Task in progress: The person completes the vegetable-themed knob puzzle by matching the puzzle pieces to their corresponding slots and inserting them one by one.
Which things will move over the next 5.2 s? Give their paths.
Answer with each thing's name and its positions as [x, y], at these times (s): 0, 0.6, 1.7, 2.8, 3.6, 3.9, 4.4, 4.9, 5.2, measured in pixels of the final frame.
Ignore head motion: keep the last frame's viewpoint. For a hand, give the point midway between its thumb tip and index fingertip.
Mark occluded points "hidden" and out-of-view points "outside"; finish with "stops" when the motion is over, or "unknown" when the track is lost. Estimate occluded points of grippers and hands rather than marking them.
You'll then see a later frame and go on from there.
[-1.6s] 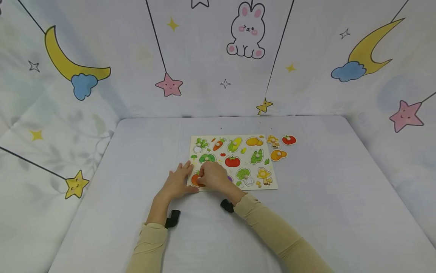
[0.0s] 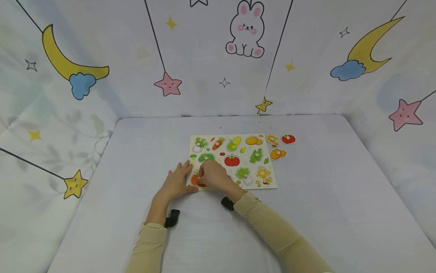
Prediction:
red tomato puzzle piece: [288, 139] [288, 139] [288, 139] [288, 139] [241, 155] [232, 160] stops
right hand: [200, 181] [200, 181] [266, 144] [291, 138] [244, 154] [234, 160] stops

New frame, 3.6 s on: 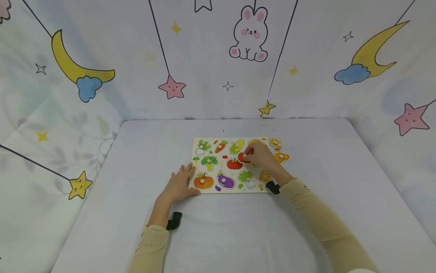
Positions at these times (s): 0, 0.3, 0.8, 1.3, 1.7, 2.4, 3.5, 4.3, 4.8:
red tomato puzzle piece: [244, 158] [235, 162] stops
yellow-orange potato puzzle piece: [281, 158] [281, 158] [281, 158] [281, 158] [281, 158] [281, 158] [281, 155] [258, 142] [255, 143]
right hand: [246, 157] [236, 162] [235, 164] [234, 164] [234, 164] [274, 154] [284, 156] [262, 142] [258, 143]

